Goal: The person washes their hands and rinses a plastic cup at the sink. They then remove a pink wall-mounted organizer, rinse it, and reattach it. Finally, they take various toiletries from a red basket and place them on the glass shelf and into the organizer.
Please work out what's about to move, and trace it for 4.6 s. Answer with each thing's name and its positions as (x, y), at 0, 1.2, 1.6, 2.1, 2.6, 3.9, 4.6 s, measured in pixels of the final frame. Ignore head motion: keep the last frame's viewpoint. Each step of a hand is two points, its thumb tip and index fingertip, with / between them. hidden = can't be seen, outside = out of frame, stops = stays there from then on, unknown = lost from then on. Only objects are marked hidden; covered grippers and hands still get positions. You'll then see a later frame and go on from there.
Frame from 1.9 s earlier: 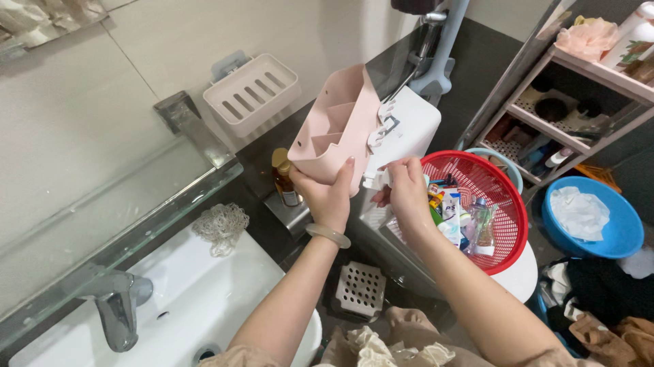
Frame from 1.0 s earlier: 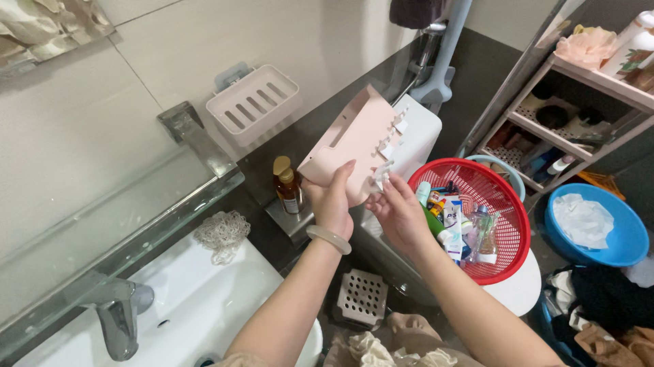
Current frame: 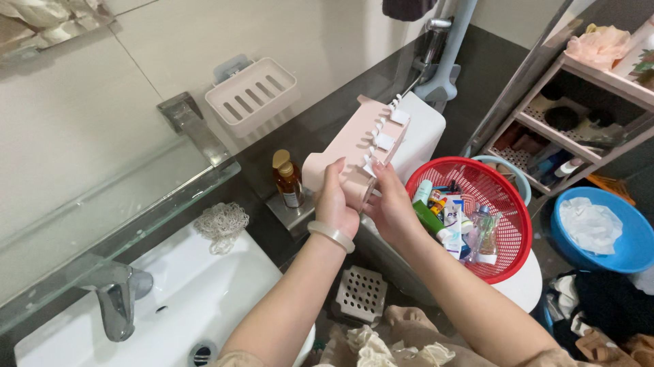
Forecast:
pink three-compartment organizer: (358, 148) (372, 138) (294, 212) outside outside outside outside
white plastic clip: (370, 166) (372, 198) (290, 284) outside outside outside hidden
left hand: (339, 160)/(346, 159) (359, 186)/(324, 155) (276, 278)/(226, 237) outside outside outside outside
right hand: (377, 165)/(369, 156) (385, 195)/(378, 164) (364, 216)/(339, 208) (214, 298)/(200, 312) (120, 340)/(124, 350) outside/(31, 356) outside

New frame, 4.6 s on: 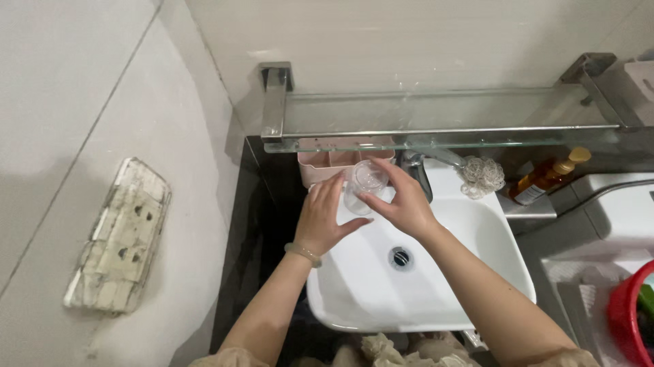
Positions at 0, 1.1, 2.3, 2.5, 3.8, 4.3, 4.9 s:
pink three-compartment organizer: (339, 163) (343, 173) outside outside outside outside (398, 259)
white plastic clip: hidden (317, 203) (609, 345) outside outside (646, 340) hidden
clear plastic cup: (366, 183) (380, 197) outside outside outside outside (425, 288)
left hand: (367, 222)/(342, 173) (319, 183)/(303, 182) (651, 345)/(617, 263) outside outside (634, 330)/(583, 273) (377, 283)/(329, 250)
right hand: (361, 198)/(373, 157) (374, 215)/(399, 182) outside outside outside outside (463, 263)/(443, 236)

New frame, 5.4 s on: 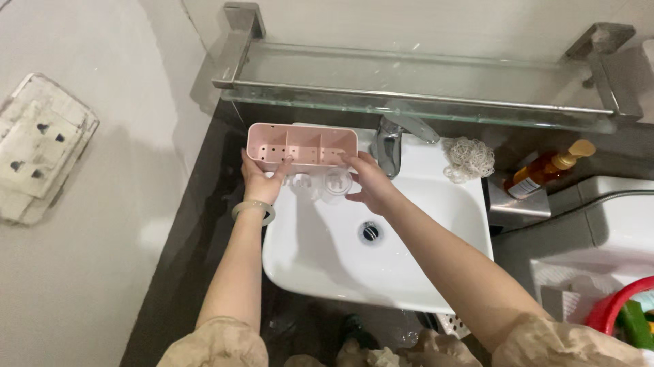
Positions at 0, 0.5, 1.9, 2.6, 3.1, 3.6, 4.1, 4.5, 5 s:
pink three-compartment organizer: (302, 147) (310, 127) hidden hidden hidden hidden (310, 118) stops
clear plastic cup: (335, 186) (335, 162) hidden hidden hidden hidden (336, 153) stops
red plastic basket: (625, 316) (625, 316) (625, 316) (627, 336) (629, 339) outside (616, 277) (520, 223) (507, 202)
left hand: (289, 164)/(242, 150) (316, 156)/(298, 124) (621, 315)/(598, 277) (596, 340)/(570, 325) (576, 335)/(574, 316) (592, 336)/(591, 315) (551, 291)/(550, 276) (445, 242)/(444, 230) (425, 200)/(418, 190)
right hand: (343, 157)/(350, 152) (362, 164)/(358, 147) outside outside outside outside outside outside/(648, 273) (643, 245)/(626, 230)

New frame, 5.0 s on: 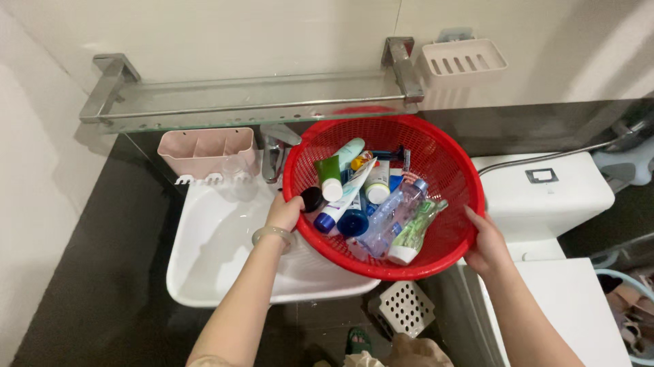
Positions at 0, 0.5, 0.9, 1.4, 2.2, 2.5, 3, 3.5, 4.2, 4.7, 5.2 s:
green tube with white cap: (329, 175) (329, 175) (334, 169) (328, 169) (335, 163) (308, 131) (121, 19) (116, 46) (106, 39) stops
white P/S toothpaste tube: (345, 196) (345, 196) (345, 196) (345, 196) (345, 196) (345, 196) (345, 196) (345, 196) (345, 196) (362, 170) (334, 177)
left hand: (300, 201)/(299, 195) (294, 189)/(281, 174) (346, 171)/(318, 145) (337, 176)/(310, 160) (334, 156)/(331, 157) (300, 128)/(308, 123) (123, 26)/(115, 15) (112, 58)/(91, 40) (330, 185)/(330, 168) (330, 195)/(336, 165) (346, 120)/(358, 124)
right hand: (470, 208)/(462, 199) (415, 166)/(419, 153) (363, 159)/(357, 154) (354, 176)/(359, 165) (360, 168)/(362, 156) (326, 139)/(313, 123) (172, 50)/(172, 40) (188, 72)/(188, 72) (351, 175)/(370, 178) (396, 148)/(377, 165) (352, 120)/(367, 135)

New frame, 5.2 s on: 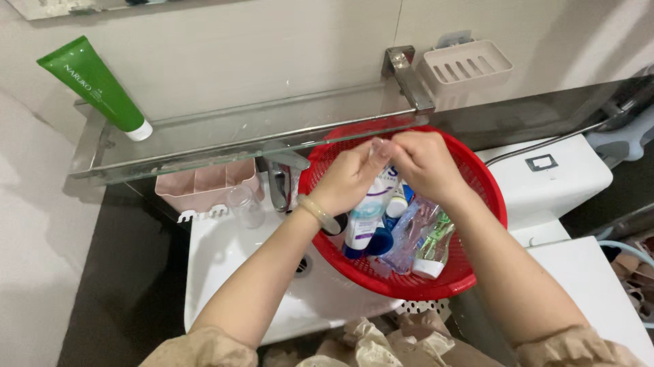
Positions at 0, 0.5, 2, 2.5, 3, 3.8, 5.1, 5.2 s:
white P/S toothpaste tube: (370, 206) (355, 182) (335, 147) (328, 142) (297, 121) (155, 66) (208, 57) (208, 57)
left hand: (386, 150)/(391, 148) (361, 117)/(357, 136) (324, 108)/(320, 126) (315, 105)/(316, 123) (294, 128)/(296, 110) (143, 128)/(103, 108) (211, 129)/(177, 102) (211, 129)/(177, 102)
right hand: (384, 145)/(399, 157) (364, 102)/(366, 119) (338, 108)/(327, 131) (334, 108)/(325, 136) (301, 95)/(300, 106) (163, 50)/(167, 60) (229, 56)/(232, 45) (233, 60)/(235, 47)

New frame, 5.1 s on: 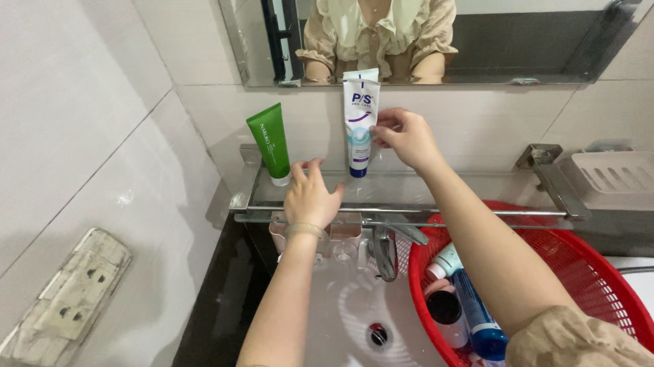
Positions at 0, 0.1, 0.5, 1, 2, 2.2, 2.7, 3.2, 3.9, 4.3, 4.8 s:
clear jar with black lid: (448, 316) (448, 316) (448, 316) (448, 316) (530, 287) (547, 294) outside outside outside outside outside
left hand: (342, 187)/(319, 159) (342, 188)/(319, 160) (343, 187)/(319, 159) (407, 227)/(409, 218) (552, 329)/(522, 273) (564, 336)/(532, 282) (606, 348)/(574, 274) (635, 302)/(619, 264) outside (638, 246)/(631, 225) (494, 286)/(480, 260)
right hand: (375, 128)/(377, 119) (379, 132)/(379, 121) (407, 139)/(405, 128) (471, 262)/(462, 259) (552, 276)/(539, 255) (573, 280)/(563, 267) outside outside outside outside (593, 266)/(597, 257)

